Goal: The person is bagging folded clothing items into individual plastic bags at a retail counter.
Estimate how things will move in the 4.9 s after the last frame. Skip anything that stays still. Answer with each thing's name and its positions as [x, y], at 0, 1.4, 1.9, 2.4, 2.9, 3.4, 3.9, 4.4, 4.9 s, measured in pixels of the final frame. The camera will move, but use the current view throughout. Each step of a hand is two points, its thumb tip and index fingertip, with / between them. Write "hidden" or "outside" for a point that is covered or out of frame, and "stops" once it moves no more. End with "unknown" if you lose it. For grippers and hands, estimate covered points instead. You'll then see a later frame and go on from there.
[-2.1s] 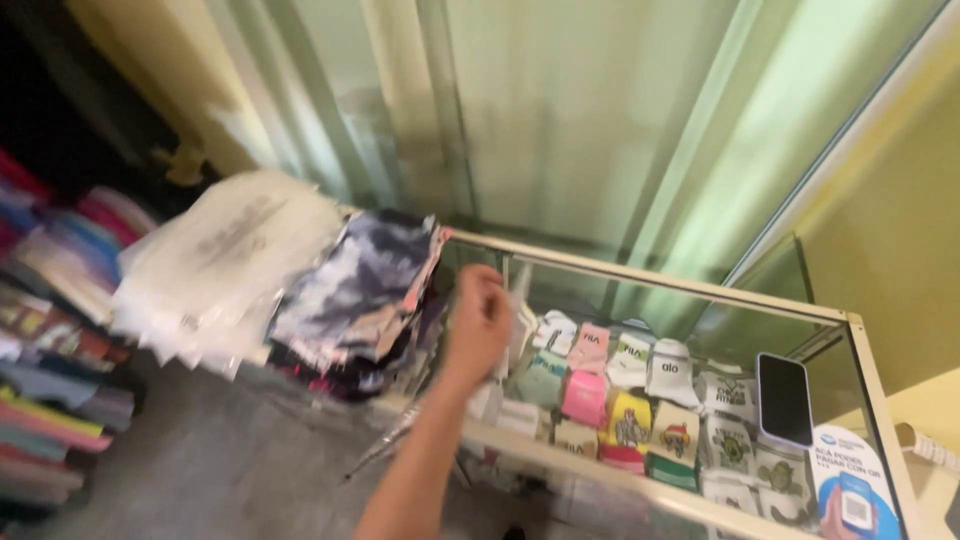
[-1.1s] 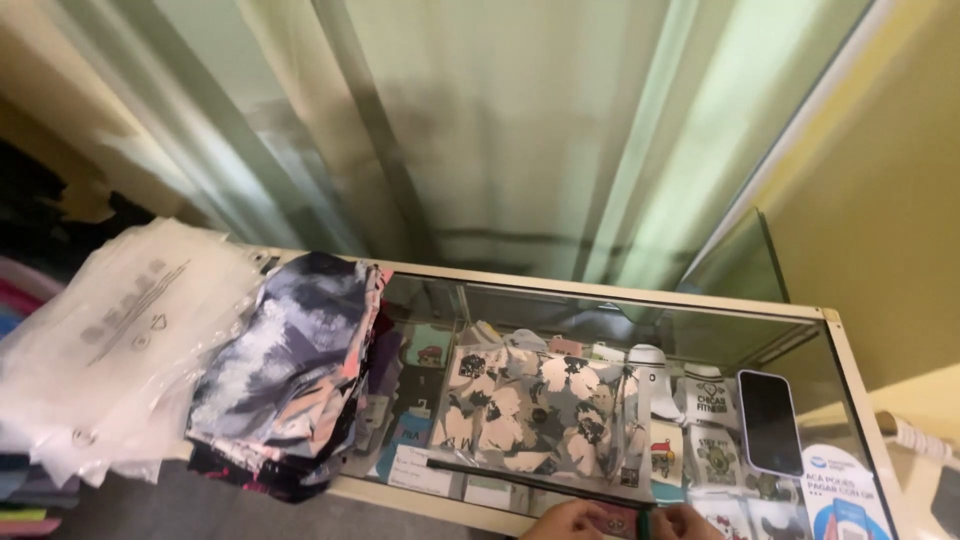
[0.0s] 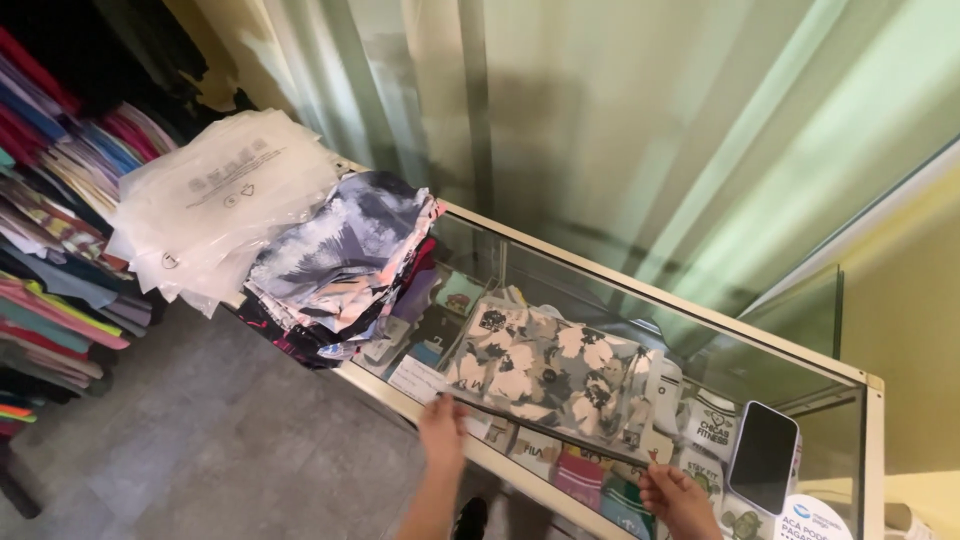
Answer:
floral print shorts: [547, 372] [557, 375] [552, 378] [547, 379] [552, 373] [558, 377] [582, 401] [580, 458] [530, 476]
plastic bag with black zipper: [555, 381] [571, 383] [563, 388] [561, 391] [564, 387] [568, 382] [597, 413] [596, 434] [624, 419]
left hand: [448, 396]/[454, 400] [450, 400]/[449, 401] [474, 422]/[467, 408] [486, 442]/[482, 427] [491, 431]/[483, 409] [486, 412]/[461, 392] [528, 372]/[516, 384] [589, 470]/[594, 429] [498, 482]/[498, 448]
right hand: [652, 460]/[645, 472] [676, 473]/[672, 477] [589, 470]/[598, 451] [567, 457]/[568, 446] [570, 439]/[575, 438] [562, 443]/[568, 445] [552, 472]/[554, 467] [623, 383]/[634, 344] [665, 352]/[667, 348]

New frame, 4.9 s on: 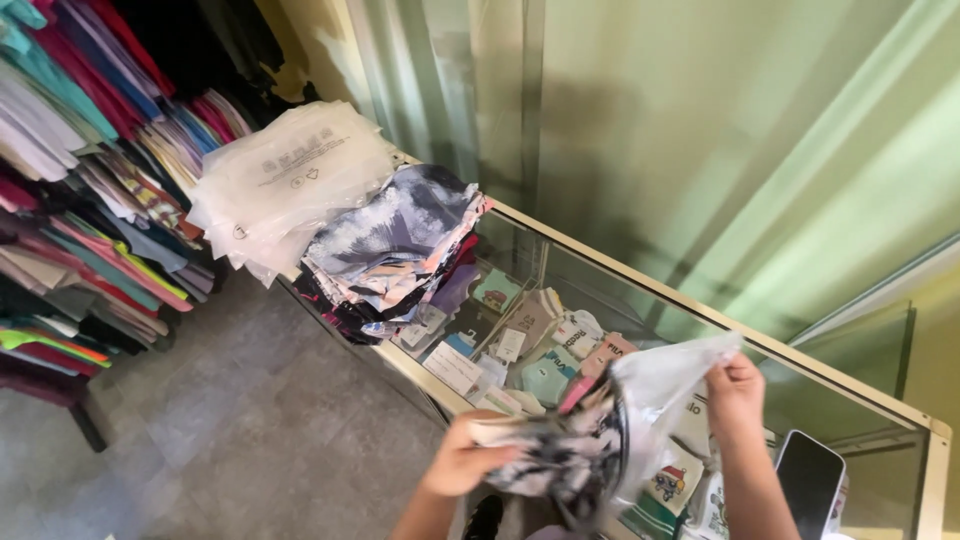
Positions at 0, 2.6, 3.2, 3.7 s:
floral print shorts: [552, 455] [413, 235] stops
plastic bag with black zipper: [653, 420] [639, 425] [620, 401] [615, 386]
left hand: [521, 456]/[523, 424] [533, 459]/[517, 437] [538, 457]/[527, 452] [567, 470]/[547, 457]
right hand: [702, 357]/[704, 354] [700, 506]/[715, 484] [675, 484]/[692, 464] [569, 485]/[571, 479]

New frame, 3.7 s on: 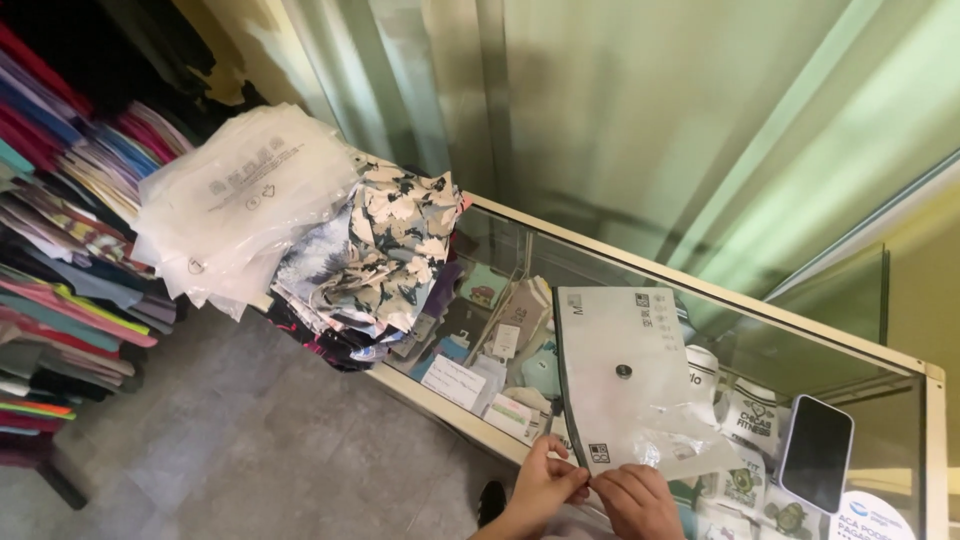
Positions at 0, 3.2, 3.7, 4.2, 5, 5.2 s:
floral print shorts: [390, 243] [388, 253] [398, 266] [350, 261] [482, 341] [544, 359]
plastic bag with black zipper: [627, 378] [225, 180] stops
left hand: [587, 469]/[565, 458] [415, 213]/[412, 205] [422, 197]/[431, 193] [309, 228]/[339, 196] [341, 238]/[348, 234] [477, 202]/[480, 198]

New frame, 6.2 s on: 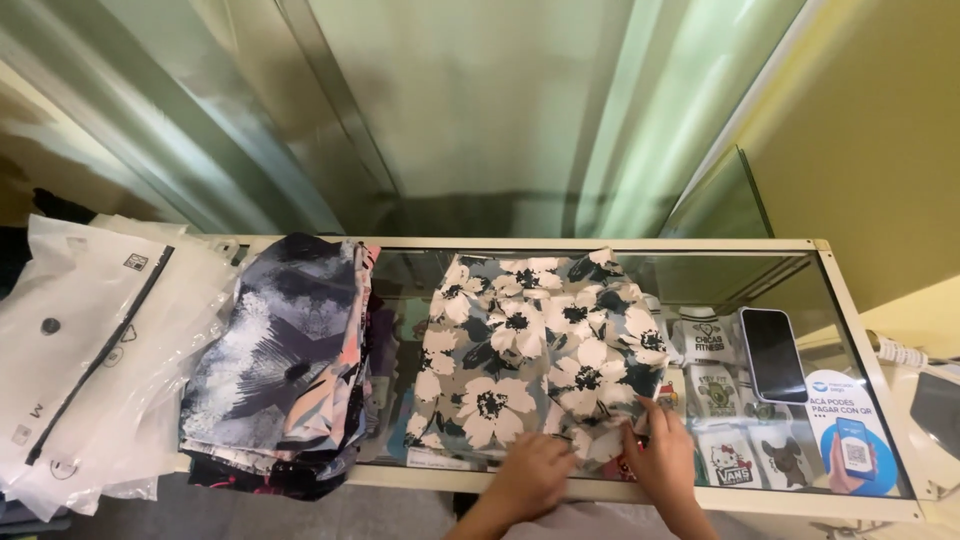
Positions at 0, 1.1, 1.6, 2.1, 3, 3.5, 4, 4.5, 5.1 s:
floral print shorts: [540, 357] [544, 353] [551, 370] [548, 365] [548, 365] [548, 365] [548, 365] [550, 367] [517, 374]
left hand: [565, 469]/[578, 457] [559, 418]/[559, 409] [568, 438]/[550, 440] [464, 374]/[438, 347] [470, 297]/[455, 272] [508, 409]/[480, 358] [466, 410]/[453, 367] [683, 328]/[662, 303] [591, 281]/[600, 254]
right hand: [626, 425]/[641, 399] [697, 408]/[698, 378] [699, 444]/[685, 425] [610, 378]/[610, 341] [615, 303]/[624, 273] [554, 400]/[574, 360] [714, 432]/[736, 421] [695, 460]/[712, 444] [613, 441]/[610, 435]

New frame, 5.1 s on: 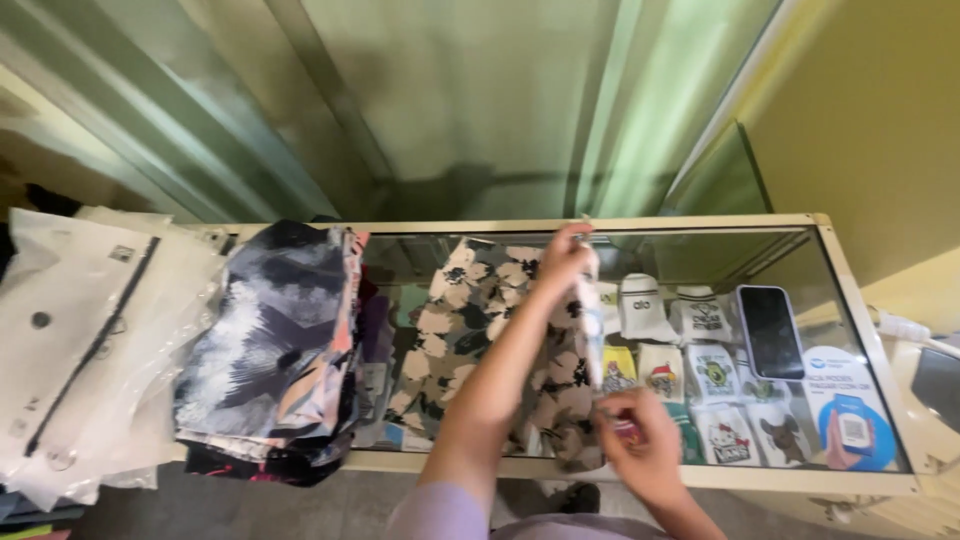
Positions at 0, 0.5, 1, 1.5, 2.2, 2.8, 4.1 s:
floral print shorts: [510, 353] [481, 349] [466, 340] [475, 343] [459, 338] [456, 338] [492, 356]
left hand: [585, 258]/[594, 230] [443, 281]/[438, 269] [432, 267]/[437, 264] [445, 241]/[439, 244] [521, 253]/[514, 228] [400, 333]/[393, 325] [437, 402]/[445, 389]
right hand: [605, 417]/[602, 410] [408, 407]/[404, 396] [410, 422]/[402, 404] [478, 451]/[474, 422] [484, 453]/[470, 418] [504, 438]/[483, 422] [572, 391]/[555, 387]

